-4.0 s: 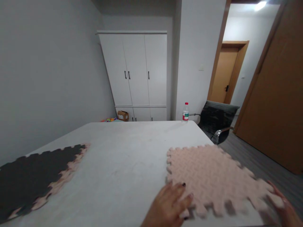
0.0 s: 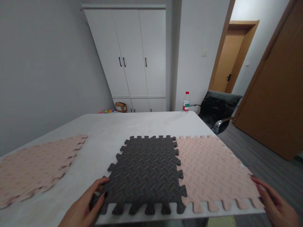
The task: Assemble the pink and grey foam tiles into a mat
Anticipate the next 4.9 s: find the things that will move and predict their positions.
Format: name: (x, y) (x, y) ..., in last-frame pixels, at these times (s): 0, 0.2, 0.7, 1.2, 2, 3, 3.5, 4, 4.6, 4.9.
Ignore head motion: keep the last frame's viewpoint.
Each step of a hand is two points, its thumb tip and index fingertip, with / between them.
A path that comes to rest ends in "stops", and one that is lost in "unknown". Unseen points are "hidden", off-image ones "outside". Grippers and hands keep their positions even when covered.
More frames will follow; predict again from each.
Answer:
pink foam tile: (36, 165) (36, 165) (36, 165) (36, 165) (36, 165) (36, 165) hidden hidden (191, 125) (189, 124)
right hand: (260, 190)/(254, 181) (259, 188)/(254, 180) (259, 187)/(254, 180) (251, 178)/(249, 174) (162, 146)/(165, 137) (163, 148)/(170, 139) (164, 146)/(171, 138) unknown

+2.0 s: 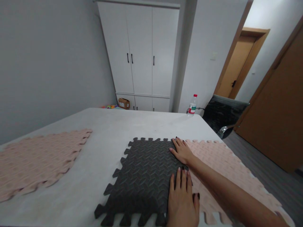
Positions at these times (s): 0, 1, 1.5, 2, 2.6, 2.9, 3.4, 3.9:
pink foam tile: (43, 158) (43, 158) hidden hidden (197, 130) (195, 128) stops
left hand: (195, 197)/(190, 174) (135, 212)/(143, 195) unknown
right hand: (171, 148)/(173, 139) (172, 150)/(178, 141) (173, 149)/(179, 140) unknown

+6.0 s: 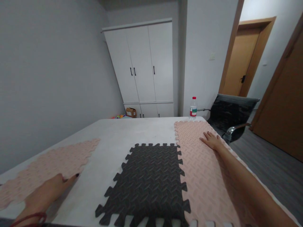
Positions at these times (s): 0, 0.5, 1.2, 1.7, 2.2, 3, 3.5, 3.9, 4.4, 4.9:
pink foam tile: (88, 142) (95, 132) (156, 132) stops
right hand: (201, 138)/(204, 133) (201, 137)/(204, 133) (203, 136)/(204, 133) (203, 135)/(204, 133) (203, 136)/(204, 133) (164, 135)/(167, 130) (159, 137)/(163, 132) (157, 142)/(160, 133) (158, 144)/(160, 134) (201, 136)/(204, 131)

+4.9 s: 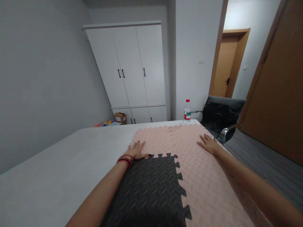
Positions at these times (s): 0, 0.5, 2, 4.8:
pink foam tile: (213, 188) (213, 188) (213, 188) (230, 193)
pink foam tile: (188, 137) (188, 137) (188, 137) (195, 141)
left hand: (146, 154)/(144, 143) (173, 131)/(171, 127) (176, 144)/(175, 137) outside/(180, 222)
right hand: (199, 142)/(201, 136) (199, 141)/(201, 135) (198, 141)/(200, 135) outside

